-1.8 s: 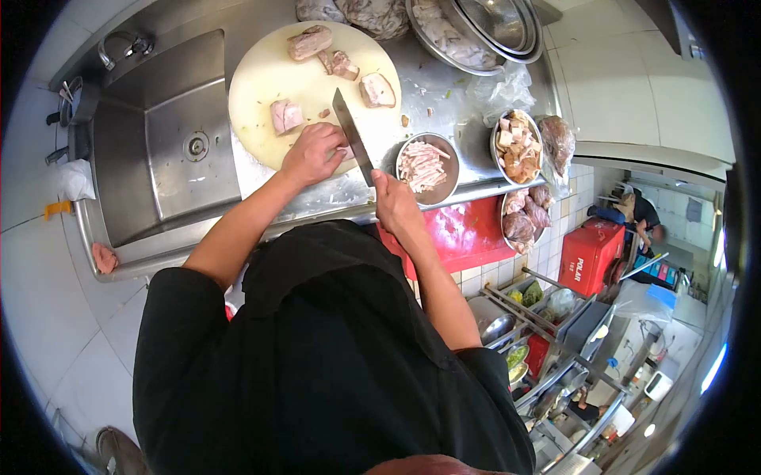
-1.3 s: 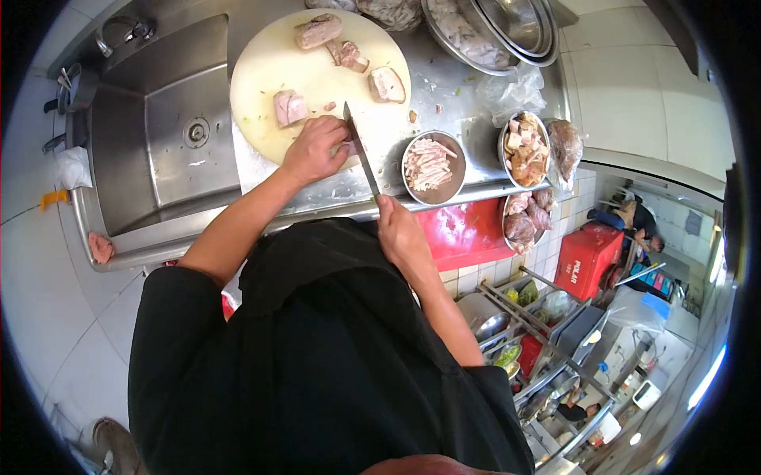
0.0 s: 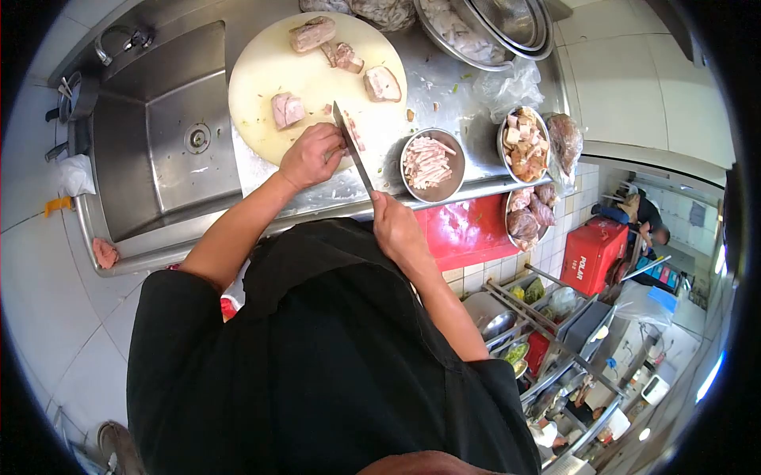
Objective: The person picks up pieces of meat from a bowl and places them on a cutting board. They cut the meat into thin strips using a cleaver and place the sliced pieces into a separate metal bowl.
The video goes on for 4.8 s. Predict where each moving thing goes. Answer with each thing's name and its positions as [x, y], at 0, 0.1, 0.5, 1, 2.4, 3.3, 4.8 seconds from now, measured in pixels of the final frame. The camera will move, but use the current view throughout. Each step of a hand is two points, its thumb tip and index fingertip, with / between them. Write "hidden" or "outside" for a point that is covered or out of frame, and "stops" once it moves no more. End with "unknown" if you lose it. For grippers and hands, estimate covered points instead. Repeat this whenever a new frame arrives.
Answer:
steel cleaver with wooden handle: [354, 150] [349, 142] [354, 151] [348, 137] [397, 153] [470, 215] [343, 138]
stack of pale meat slices: [352, 137] [352, 136] [358, 128] [358, 127] [365, 127] [444, 163] hidden
left hand: [340, 152]/[343, 143] [339, 152]/[343, 143] [339, 151]/[339, 143] [340, 151]/[341, 144] [373, 141]/[354, 112] [417, 167]/[426, 158] [290, 112]/[289, 92]
right hand: [377, 191]/[375, 202] [370, 181]/[368, 190] [381, 189]/[378, 201] [377, 179]/[378, 185] [422, 183]/[413, 206] [480, 256]/[463, 275] [363, 185]/[363, 192]

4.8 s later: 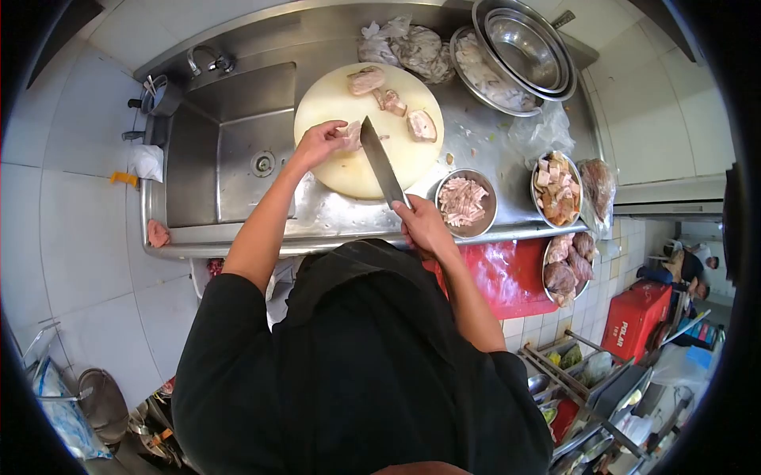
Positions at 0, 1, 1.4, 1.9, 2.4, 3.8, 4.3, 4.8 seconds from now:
steel cleaver with wooden handle: [382, 163] [377, 154] [372, 153] [386, 153] [386, 149] [374, 154] [388, 183] [396, 195]
pale pink block of meat: [347, 135] [350, 150] [346, 152] [352, 149] [350, 148] [355, 152] [342, 134] [333, 137]
small meat trimming with skin: hidden hidden hidden hidden hidden hidden [375, 156] [378, 134]
left hand: [343, 142]/[344, 126] [344, 161]/[346, 147] [347, 158]/[350, 144] [349, 157]/[352, 142] [352, 155]/[352, 140] [359, 164]/[354, 147] [355, 167]/[363, 153] [372, 134]/[376, 124]
right hand: [395, 204]/[396, 213] [396, 191]/[390, 200] [391, 194]/[385, 202] [405, 187]/[392, 203] [405, 178]/[390, 194] [384, 192]/[386, 204] [395, 213]/[412, 197] [416, 233]/[428, 222]

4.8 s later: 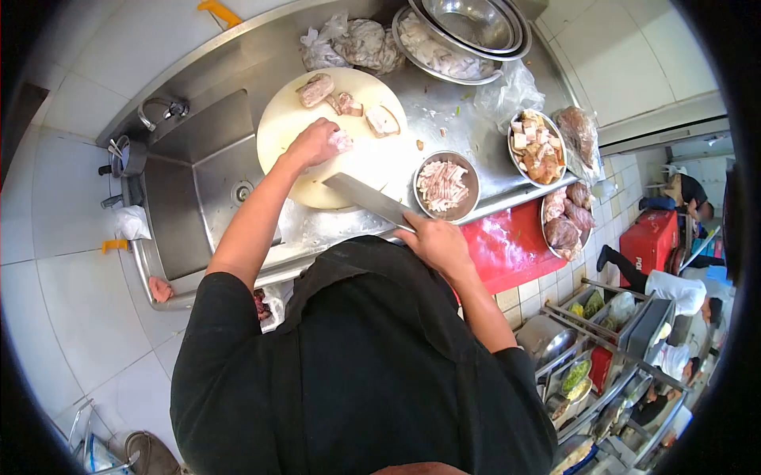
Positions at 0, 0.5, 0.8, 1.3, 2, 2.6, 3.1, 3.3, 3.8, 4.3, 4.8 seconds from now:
steel cleaver with wooden handle: [371, 199] [426, 235] [452, 237] [475, 243] [398, 199] [393, 198] [396, 201] [399, 202] [391, 208] [383, 200] [379, 198]
pale pink block of meat: [297, 156] [290, 160] [290, 160] [290, 160] [302, 160] [319, 188] [329, 178] [330, 179] [336, 177] [351, 176] [351, 176]
small meat trimming with skin: [340, 140] [341, 152] [440, 141] hidden hidden hidden hidden hidden hidden hidden hidden
left hand: [334, 142]/[336, 131] [340, 161]/[338, 151] [443, 153]/[441, 141] [547, 152]/[553, 142] [303, 168]/[294, 156] [303, 202]/[310, 188] [325, 194]/[318, 177] [322, 188]/[320, 165] [336, 194]/[323, 183] [342, 186]/[344, 170] [339, 182]/[344, 170]
right hand: [399, 232]/[409, 218] [449, 268]/[449, 259] [474, 280]/[469, 276] [488, 273]/[483, 268] [413, 244]/[415, 244] [386, 245]/[388, 246] [390, 246]/[391, 249] [394, 248]/[404, 232] [389, 253]/[403, 231] [383, 247]/[406, 221] [379, 243]/[401, 218]

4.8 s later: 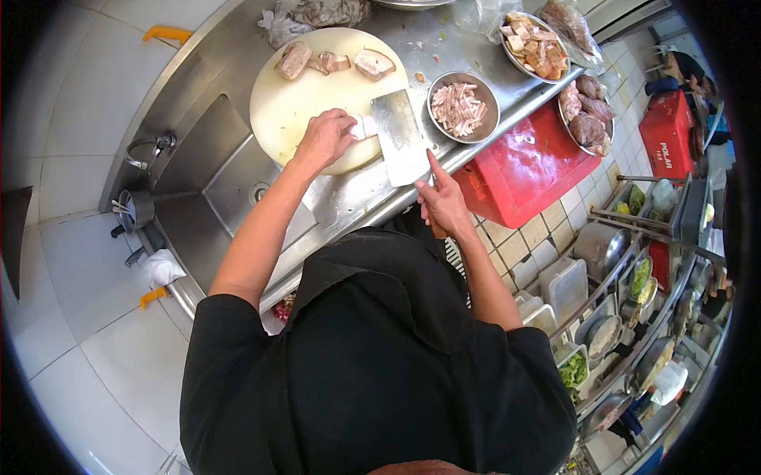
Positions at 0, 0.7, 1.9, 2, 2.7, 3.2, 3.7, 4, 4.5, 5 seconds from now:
steel cleaver with wooden handle: [400, 138] [385, 118] [381, 138] [375, 130] [332, 130] [331, 129] [332, 131] [368, 134] [399, 123] [400, 141]
pale pink block of meat: [363, 127] [357, 128] [356, 127] [355, 126] [345, 141] [343, 138] [342, 138] [338, 132] [354, 133] [363, 131]
left hand: [352, 138]/[353, 124] [352, 139]/[354, 125] [341, 136]/[342, 125] [341, 135]/[343, 124] [339, 151]/[334, 141] [345, 148]/[338, 139] [345, 148]/[336, 137] [344, 136]/[336, 126] [357, 143]/[357, 128] [357, 140]/[359, 127]
right hand: [417, 184]/[429, 152] [401, 163]/[413, 132] [406, 181]/[410, 147] [401, 171]/[405, 139] [390, 189]/[363, 150] [384, 185]/[358, 142] [374, 176]/[355, 135] [401, 178]/[403, 135] [419, 166]/[429, 133] [423, 186]/[431, 150]

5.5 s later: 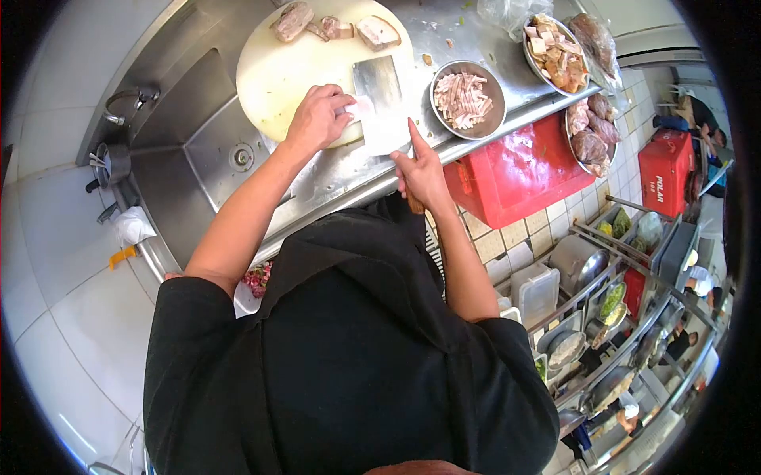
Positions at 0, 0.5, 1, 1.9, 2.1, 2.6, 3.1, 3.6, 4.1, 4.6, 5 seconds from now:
steel cleaver with wooden handle: [382, 106] [380, 119] [376, 132] [323, 106] [320, 105] [333, 108] [366, 102] [361, 99] [360, 116] [372, 111] [351, 108]
pale pink block of meat: [358, 109] [353, 109] [349, 110] [333, 115] [331, 117] [328, 115] [338, 110] [340, 110] [336, 113] stops
left hand: [346, 118]/[351, 102] [340, 121]/[345, 104] [337, 120]/[337, 105] [329, 124]/[319, 108] [330, 127]/[320, 109] [337, 123]/[322, 108] [329, 130]/[322, 104] [343, 134]/[325, 103] [336, 134]/[325, 112] [333, 120]/[329, 108] [334, 119]/[330, 107]
right hand: [393, 159]/[410, 122] [396, 168]/[411, 131] [395, 183]/[408, 145] [371, 175]/[353, 130] [367, 175]/[348, 128] [366, 158]/[357, 108] [398, 160]/[393, 112] [414, 154]/[390, 109] [415, 171]/[390, 123] [410, 143]/[414, 146] [398, 125]/[412, 143]

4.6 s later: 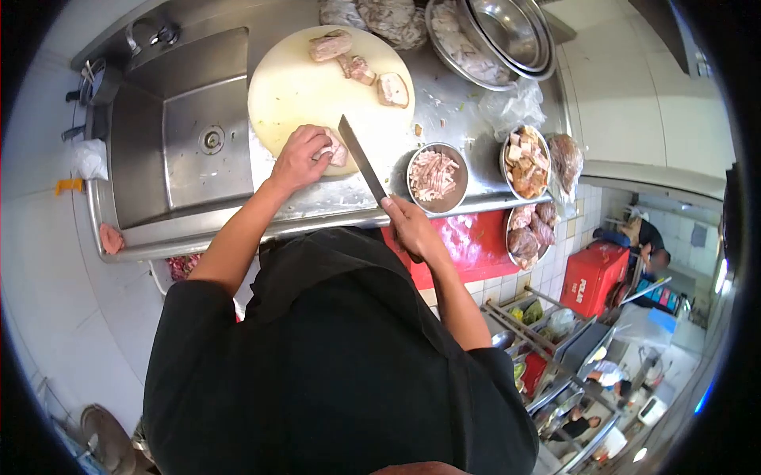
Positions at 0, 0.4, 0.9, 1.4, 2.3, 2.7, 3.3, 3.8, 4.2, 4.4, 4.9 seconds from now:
steel cleaver with wooden handle: [363, 162] [347, 152] [340, 146] [343, 150] [333, 145] [336, 148] [333, 144] [325, 139] [327, 150] [325, 145] [320, 148]
pale pink block of meat: [334, 151] [332, 154] [330, 152] [332, 153] [328, 144] [328, 148] [326, 148] [322, 143] [325, 137] stops
left hand: [326, 154]/[328, 143] [327, 154]/[329, 142] [325, 153]/[327, 142] [326, 152]/[327, 140] [323, 156]/[323, 147] [321, 157]/[322, 149] [319, 158]/[319, 149] stops
right hand: [384, 202]/[383, 203] [381, 184]/[383, 201] [367, 178]/[370, 185] [375, 183]/[377, 194] [358, 178]/[360, 182] [367, 177]/[371, 186] [363, 173]/[370, 186] [354, 163]/[360, 180] [352, 178]/[355, 188] [355, 169]/[361, 186] [350, 174]/[355, 188]

